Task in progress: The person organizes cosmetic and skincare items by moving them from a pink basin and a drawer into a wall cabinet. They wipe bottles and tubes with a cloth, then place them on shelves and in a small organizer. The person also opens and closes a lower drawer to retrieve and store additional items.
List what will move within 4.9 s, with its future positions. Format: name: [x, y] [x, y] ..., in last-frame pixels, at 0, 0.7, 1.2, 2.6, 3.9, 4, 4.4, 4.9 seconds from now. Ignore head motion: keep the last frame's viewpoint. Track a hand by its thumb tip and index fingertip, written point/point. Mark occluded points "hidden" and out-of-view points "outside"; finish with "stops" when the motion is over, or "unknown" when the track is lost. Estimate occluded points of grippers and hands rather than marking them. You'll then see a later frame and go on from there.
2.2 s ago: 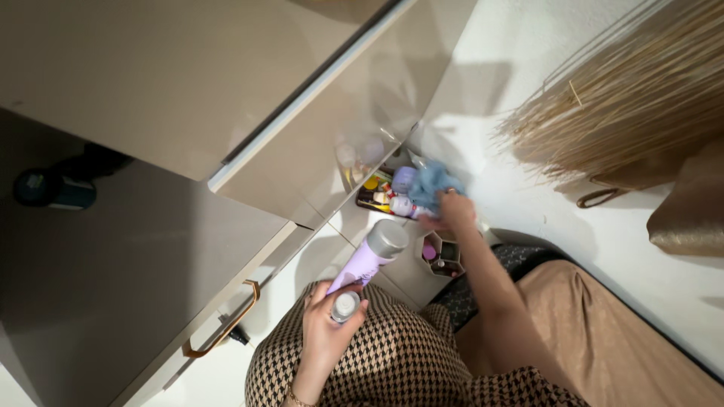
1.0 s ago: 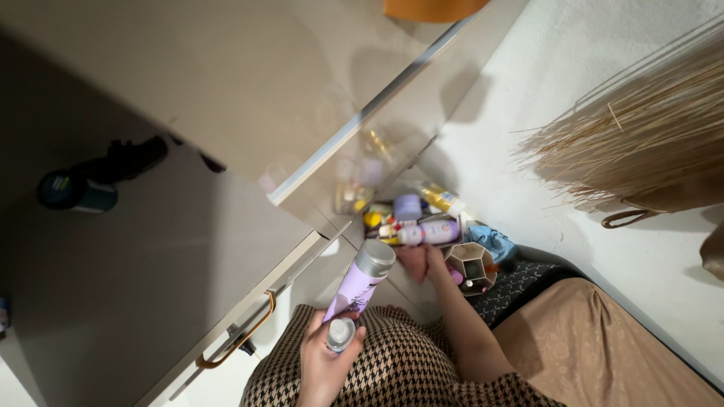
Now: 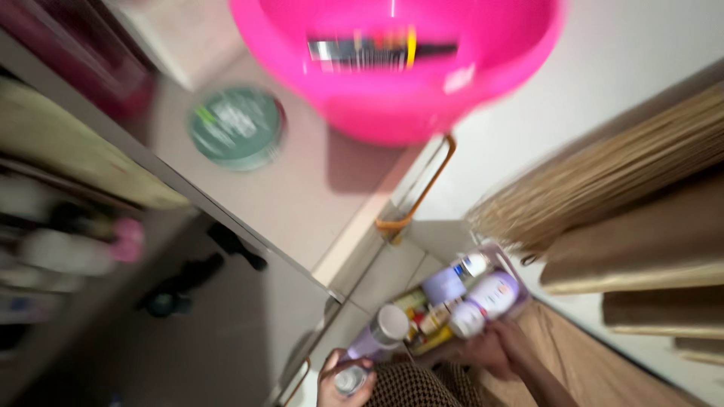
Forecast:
pink cloth: [486, 354] outside outside [421, 270] [503, 228] [500, 213] [460, 226] [453, 175]
purple Elseve cream tube: [377, 335] [216, 327] [186, 335] [193, 280] [418, 73] [424, 76] [390, 89] [390, 89]
small spray bottle with colorful label: [350, 379] outside outside [221, 363] [366, 89] [384, 106] [389, 112] [389, 112]
rectangular plastic basket of cosmetics: [458, 303] [476, 404] [595, 363] [328, 302] [289, 248] [291, 238] [306, 244] [277, 235]
round lavender jar: [443, 286] [443, 286] [443, 286] [443, 286] [443, 286] [443, 286] [329, 328] [309, 308]
lavender bottle with white cap: [485, 303] [485, 303] [485, 303] [485, 303] [485, 303] [485, 303] [485, 303] [343, 242]
left hand: [371, 376]/[363, 362] [253, 406]/[250, 401] outside [241, 332]/[242, 341] [385, 88]/[383, 85] [394, 99]/[394, 90] [272, 206]/[226, 156] [278, 299]/[206, 218]
right hand: [489, 320]/[478, 316] outside/[518, 398] [700, 331]/[644, 331] [372, 239]/[381, 241] [380, 310]/[373, 257] [361, 298]/[366, 238] [360, 268]/[303, 211] [326, 253]/[298, 174]

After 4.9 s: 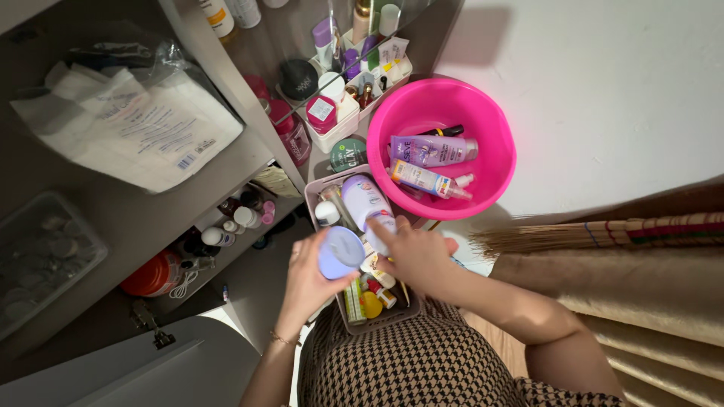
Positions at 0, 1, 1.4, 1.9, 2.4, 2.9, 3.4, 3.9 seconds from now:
pink cloth: [447, 246] [499, 213] [414, 239] [402, 272] [473, 176] [455, 182] [441, 196] [443, 208]
rectangular plastic basket of cosmetics: [361, 251] [358, 246] [355, 245] [341, 250] [322, 287] [279, 314] [283, 306] [304, 270]
round lavender jar: [340, 252] [404, 155] stops
lavender bottle with white cap: [369, 210] [450, 127] stops
yellow tube with red and white cap: [411, 290] [411, 290] [399, 284] [379, 273] [464, 128] [495, 127] [504, 137] [504, 137]
left hand: [355, 277]/[326, 232] [373, 188]/[355, 154] [341, 269]/[333, 249] [315, 270]/[320, 249] [285, 298]/[294, 274] [247, 344]/[245, 318] [267, 337]/[263, 307] [300, 287]/[280, 274]
right hand: [380, 263]/[374, 219] [431, 206]/[438, 188] [377, 254]/[373, 240] [371, 257]/[362, 236] [472, 139]/[496, 113] [459, 153]/[475, 134] [443, 172]/[455, 154] [444, 196]/[456, 182]

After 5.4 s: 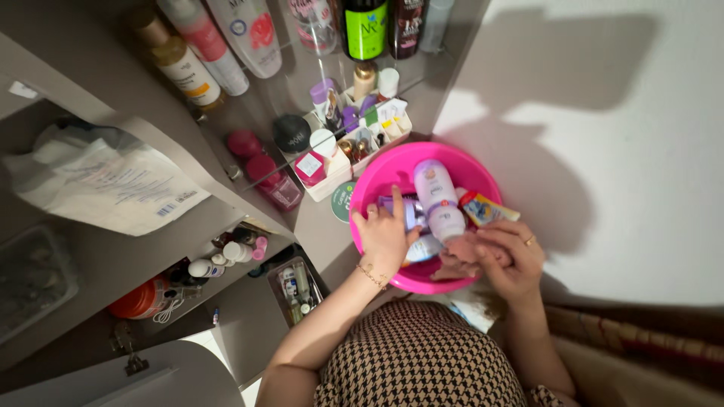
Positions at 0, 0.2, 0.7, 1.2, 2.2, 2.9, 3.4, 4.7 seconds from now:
pink cloth: [466, 256] [464, 249] [416, 255] [422, 226] [396, 208] [309, 274] [368, 253] [376, 272]
round lavender jar: [396, 211] [406, 217] [418, 229] [438, 272] [399, 245] [330, 246] [297, 264] [263, 221]
left hand: [421, 233]/[393, 187] [412, 240]/[391, 196] [415, 244]/[418, 221] [455, 313]/[424, 241] [295, 214]/[280, 199] [329, 264]/[344, 249] [264, 251]/[313, 239] [315, 246]/[290, 238]
right hand: [477, 245]/[484, 232] [480, 237]/[483, 224] [432, 286]/[427, 262] [438, 216]/[418, 210] [413, 247]/[413, 200] [310, 317]/[295, 292] [394, 216]/[380, 221] [392, 244]/[384, 244]

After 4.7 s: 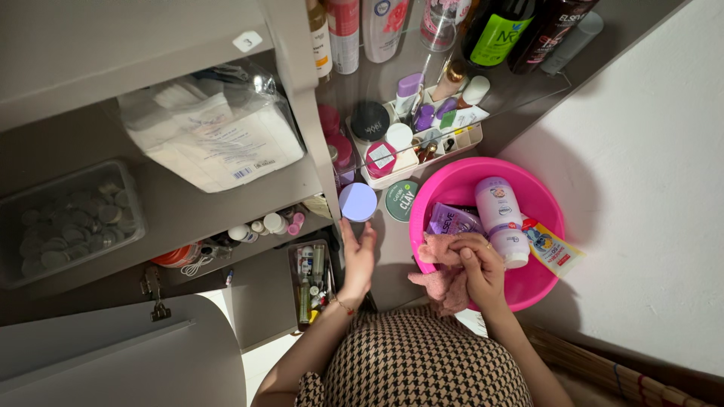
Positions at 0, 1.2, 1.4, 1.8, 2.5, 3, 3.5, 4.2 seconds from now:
pink cloth: [442, 271] [452, 295] [453, 296] [453, 295] [453, 292] [458, 289] [455, 290] [461, 291]
round green clay tin: [402, 200] [397, 202] [389, 228] [373, 229] [417, 181] [433, 112] [381, 111] [352, 103]
left hand: [369, 230]/[342, 215] [405, 233]/[403, 206] [403, 255]/[393, 231] [388, 250]/[374, 233] [431, 215]/[414, 190] [449, 146]/[430, 123] [407, 152]/[404, 132] [398, 157]/[400, 124]
right hand: [465, 248]/[455, 246] [455, 282]/[448, 277] [455, 281]/[449, 273] [452, 274]/[447, 266] [450, 268]/[447, 256] [450, 268]/[449, 261] stops

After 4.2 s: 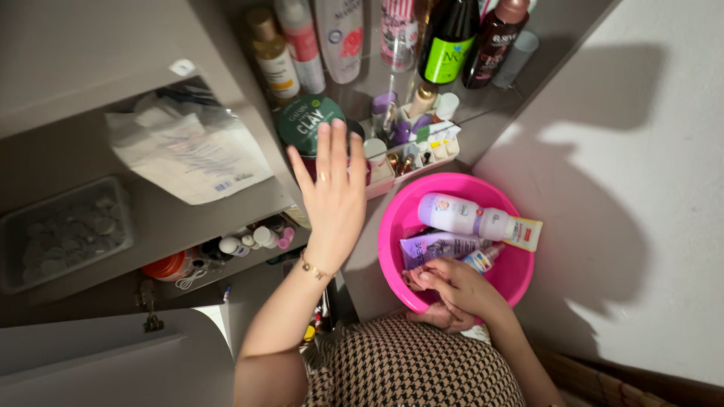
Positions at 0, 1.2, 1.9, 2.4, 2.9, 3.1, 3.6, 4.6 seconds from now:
pink cloth: [436, 301] [487, 272] [378, 300] [396, 293] [392, 311] [454, 294] [556, 287] [482, 280]
purple Elseve cream tube: [438, 249] [438, 249] [438, 249] [438, 249] [438, 249] [438, 249] [467, 241] [482, 301]
lavender bottle with white cap: [464, 217] [449, 289] [340, 279] [192, 231] [216, 172] [230, 175] stops
left hand: [356, 171]/[355, 141] [450, 323]/[451, 260] [377, 302]/[359, 266] [234, 234]/[177, 224] [260, 183]/[181, 188] [300, 218]/[247, 229] [442, 240]/[443, 237] [482, 327]/[488, 308]
right hand: [425, 277]/[422, 273] [486, 295]/[499, 277] [373, 327]/[364, 307] [411, 292]/[402, 284] [414, 319]/[410, 306] [467, 303]/[466, 286] [584, 303]/[584, 283] [471, 303]/[457, 266]

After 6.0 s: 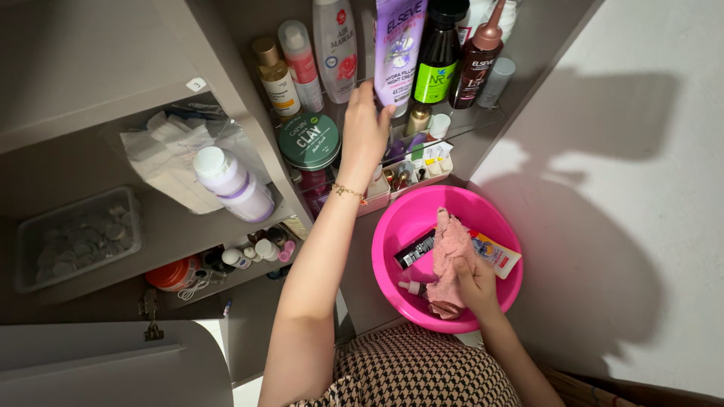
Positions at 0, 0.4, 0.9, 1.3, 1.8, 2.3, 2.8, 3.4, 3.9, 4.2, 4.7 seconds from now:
pink cloth: [450, 262] [449, 264] [605, 271] [585, 278] [480, 264] [483, 285] [399, 299] [425, 264] [397, 288] [379, 285] [378, 277]
purple Elseve cream tube: [397, 51] [395, 63] [382, 77] stops
yellow tube with red and white cap: [496, 256] [496, 256] [490, 250] [487, 252] [427, 229] [377, 255] [389, 348] [394, 269] [366, 239] [371, 223] [376, 225]
left hand: [391, 107]/[375, 83] [390, 109]/[364, 66] [466, 239]/[481, 222] [473, 242]/[476, 237] [431, 247]/[433, 245] [385, 260]/[389, 251] [406, 316]/[402, 322] [391, 268]/[395, 259] [352, 223]/[373, 218] [366, 251]/[373, 203] [374, 257]/[388, 238]
right hand: [458, 259]/[458, 269] [458, 261]/[452, 254] [632, 292]/[621, 268] [617, 299]/[611, 256] [488, 277]/[475, 262] [502, 299]/[482, 290] [393, 289]/[399, 277] [430, 257]/[414, 237] [389, 296]/[392, 267] [380, 297]/[382, 267] [383, 257]/[372, 236]

